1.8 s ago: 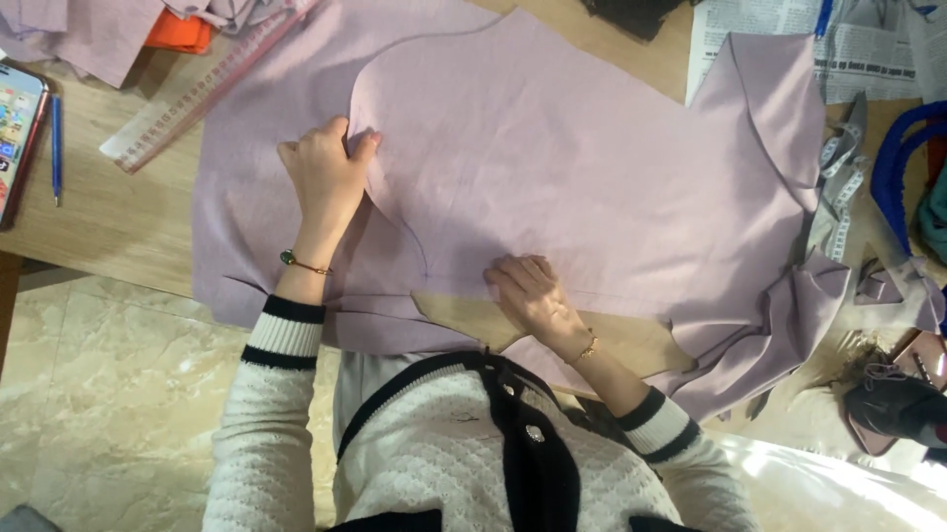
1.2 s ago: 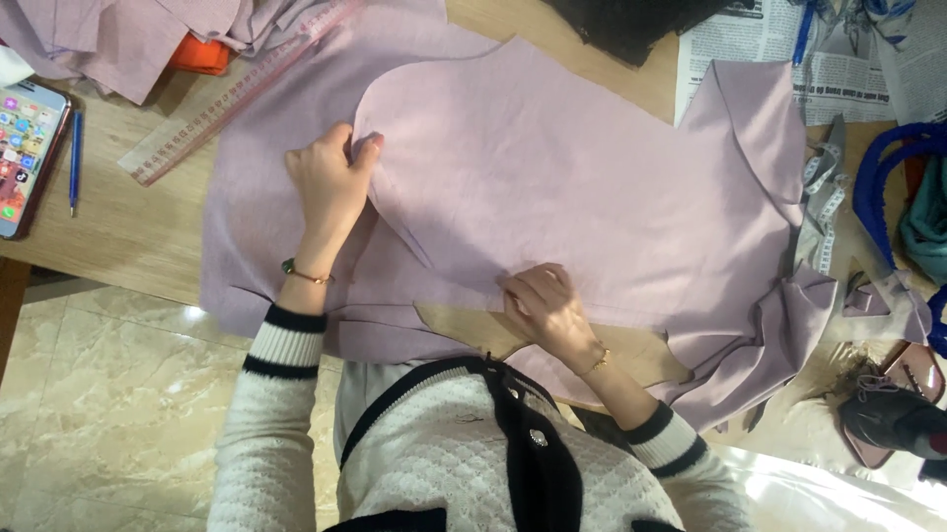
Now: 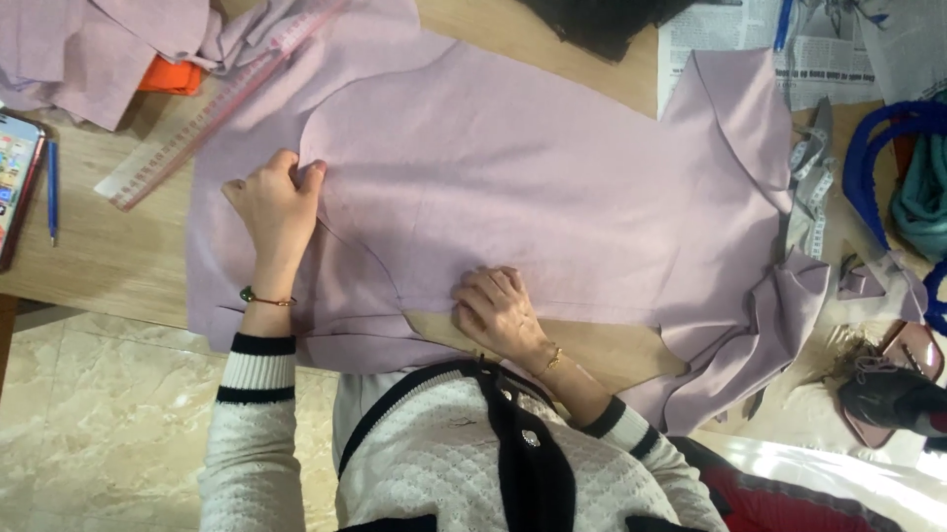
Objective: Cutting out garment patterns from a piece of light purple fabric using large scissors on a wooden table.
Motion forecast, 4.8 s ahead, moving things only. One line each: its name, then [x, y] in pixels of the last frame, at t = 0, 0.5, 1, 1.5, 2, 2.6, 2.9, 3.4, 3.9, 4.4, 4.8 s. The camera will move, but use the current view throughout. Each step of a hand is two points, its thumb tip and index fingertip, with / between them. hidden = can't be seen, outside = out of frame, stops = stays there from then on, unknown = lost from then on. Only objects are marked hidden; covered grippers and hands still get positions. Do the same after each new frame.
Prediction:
large light purple fabric sheet: [229, 219] [229, 219] [229, 219] [229, 219] [229, 219] [229, 219] [229, 219] [229, 219] [270, 258] [266, 258] [261, 220]
left hand: [320, 171]/[301, 171] [369, 217]/[321, 162] [477, 253]/[471, 202] [549, 310]/[554, 285] [574, 254]/[586, 204] [449, 145]/[425, 91] [491, 167]/[477, 113] [400, 233]/[376, 186] [397, 352]/[384, 343] [420, 308]/[411, 286] [475, 236]/[451, 190]
right hand: [455, 304]/[455, 298] [591, 268]/[594, 255] [683, 302]/[692, 284] [663, 300]/[678, 280] [656, 261]/[677, 241] [597, 200]/[624, 162] [531, 175]/[552, 129] [487, 189]/[502, 141] [411, 302]/[390, 299] [402, 257]/[378, 247] [471, 198]/[482, 155]

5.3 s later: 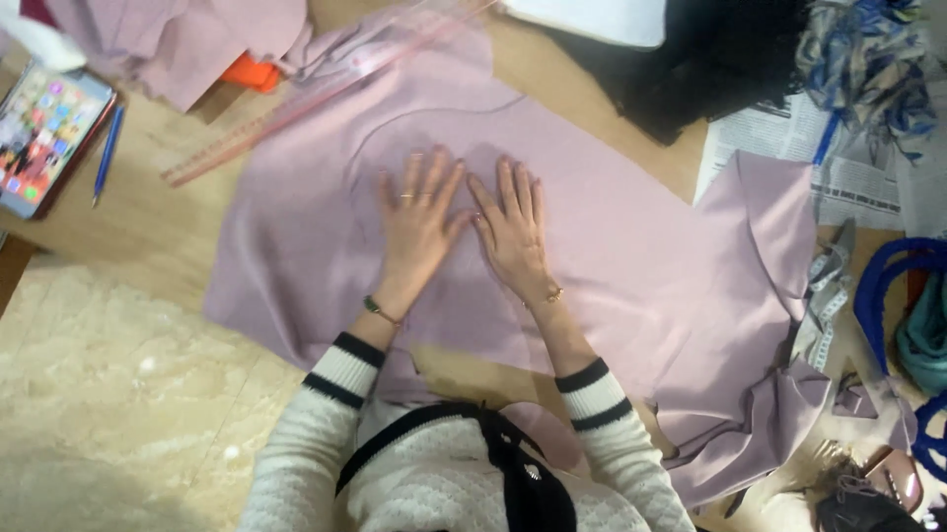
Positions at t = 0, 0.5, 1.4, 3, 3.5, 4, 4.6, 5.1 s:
large tailor's scissors: [735, 502] [735, 502] hidden [813, 503] outside outside [622, 466] [597, 464]
left hand: [475, 210]/[461, 162] [553, 254]/[559, 205] [653, 359]/[683, 322] unknown
right hand: [475, 214]/[475, 177] [603, 232]/[629, 204] [728, 457]/[763, 450] outside outside outside/[767, 522] [631, 508]/[589, 454] [604, 500]/[575, 452]

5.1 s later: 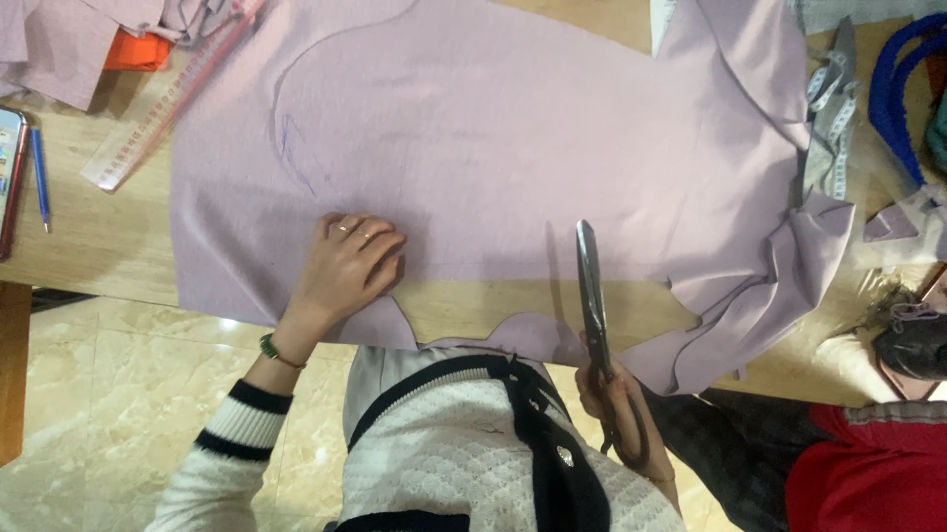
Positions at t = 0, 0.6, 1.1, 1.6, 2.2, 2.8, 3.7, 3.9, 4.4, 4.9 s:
large tailor's scissors: [598, 343] [629, 369] [669, 382] [672, 330] [672, 322] [687, 287] [699, 248] [699, 246] [704, 235] [697, 226]
left hand: [397, 254]/[402, 240] [493, 175]/[475, 120] [629, 311]/[654, 260] [638, 318]/[658, 269] [632, 316]/[655, 272] [631, 314]/[660, 272] [636, 307]/[660, 273] [635, 306]/[661, 272] [639, 302]/[667, 268] [642, 299]/[666, 268]
right hand: [609, 373]/[577, 340] [658, 398]/[608, 374] [691, 402]/[646, 381] [679, 351]/[642, 336] [679, 323]/[641, 322] [687, 278]/[655, 284] [708, 242]/[671, 250] [708, 235]/[670, 248] [708, 229]/[669, 239] [706, 228]/[668, 237]

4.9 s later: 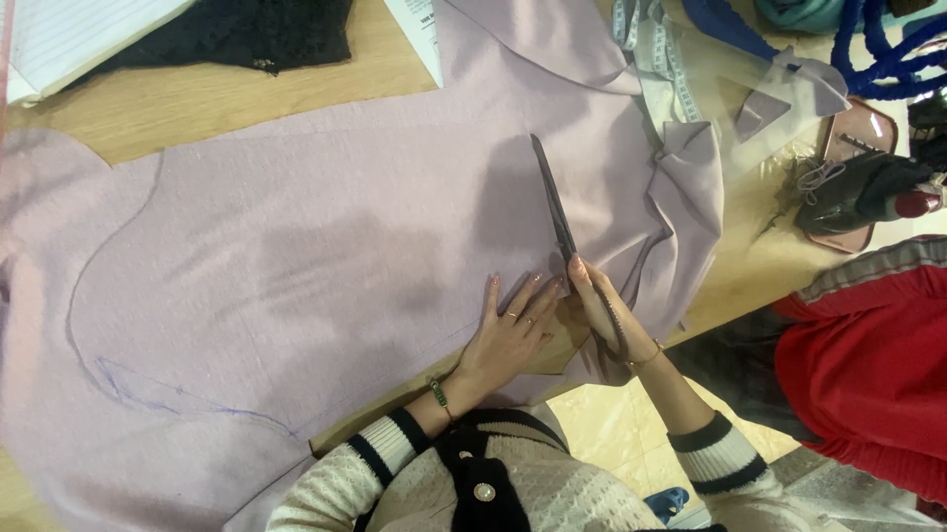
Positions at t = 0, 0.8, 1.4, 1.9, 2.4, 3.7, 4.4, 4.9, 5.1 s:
large tailor's scissors: [567, 245] [563, 229] [565, 230] [676, 263] [652, 245] [611, 275] [582, 284] [557, 296] [555, 296]
thin light purple fabric strip: hidden hidden hidden hidden [567, 289] [558, 296] [552, 301] stops
left hand: [554, 331]/[561, 294] [554, 332]/[558, 295] [558, 334]/[562, 294] [574, 346]/[576, 330] [572, 293]/[577, 288] [578, 294]/[580, 295] [586, 302]/[587, 299] stops
right hand: [571, 255]/[550, 259] [563, 231]/[549, 240] [568, 232]/[552, 242] [707, 285]/[651, 261] [695, 254]/[636, 246] [641, 295]/[596, 278] [596, 296]/[602, 286] [568, 319]/[562, 299] [569, 323]/[571, 303]

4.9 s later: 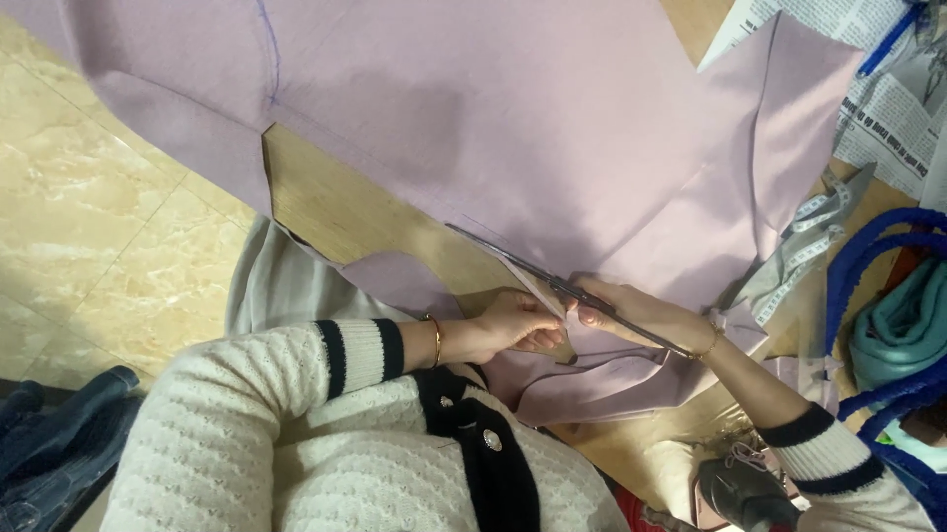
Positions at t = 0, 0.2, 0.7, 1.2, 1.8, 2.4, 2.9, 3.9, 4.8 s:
large tailor's scissors: [565, 287] [563, 285] [544, 270] [533, 264] [514, 274] [496, 263] [487, 256] [444, 221] [435, 215]
thin light purple fabric strip: [536, 290] [532, 289] [523, 284] [514, 281] [455, 263] [457, 259] [455, 257] [443, 243] [436, 243]
left hand: [561, 326]/[560, 326] [562, 327]/[561, 326] [566, 331]/[564, 331] [558, 336]/[556, 338] [423, 228]/[400, 217] [416, 229]/[409, 230] [417, 234]/[409, 232] [415, 242]/[408, 238] [415, 246]/[408, 238]
right hand: [561, 306]/[556, 297] [552, 312]/[559, 307] [539, 291]/[554, 292] [528, 281]/[536, 291] [544, 316]/[513, 278] [518, 292]/[494, 270] [491, 274]/[478, 258] [444, 240]/[454, 256] [432, 234]/[442, 242]

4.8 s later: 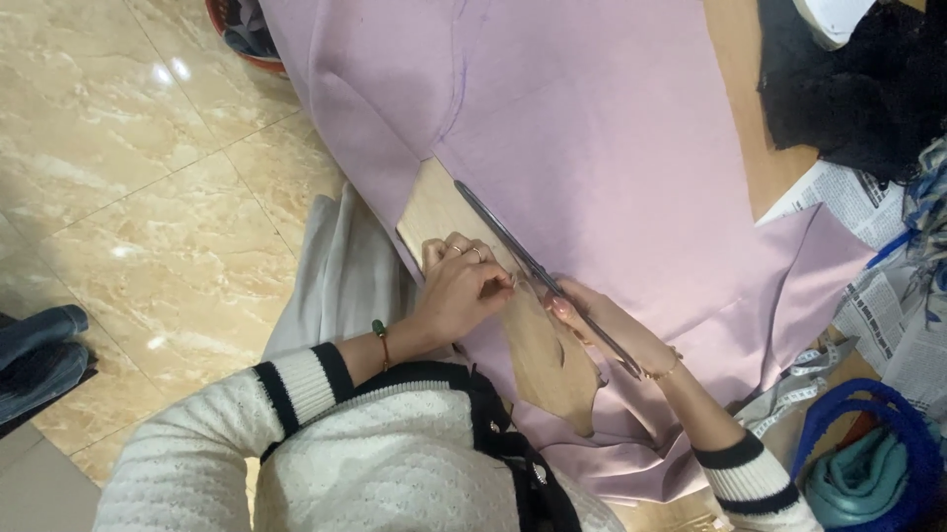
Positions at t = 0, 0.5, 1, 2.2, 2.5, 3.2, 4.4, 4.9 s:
large light purple fabric sheet: [370, 52] [377, 38] [375, 33] [374, 10] outside outside [369, 3] [372, 1]
large tailor's scissors: [543, 278] [520, 275] [517, 246] [473, 286] [422, 254] [382, 236] [448, 176] [453, 169]
thin light purple fabric strip: [539, 301] [525, 282] stops
left hand: [511, 296]/[505, 288] [407, 171]/[404, 149] [411, 162]/[407, 155] [404, 140]/[406, 141] [402, 142]/[401, 142] [398, 152]/[404, 144] [398, 154]/[403, 148] [397, 154]/[398, 148]
right hand: [544, 294]/[534, 301] [546, 301]/[510, 274] [535, 257]/[499, 232] [489, 318]/[451, 300] [420, 286]/[389, 280] [366, 247]/[344, 249] [450, 181]/[419, 204] [450, 170]/[435, 199]

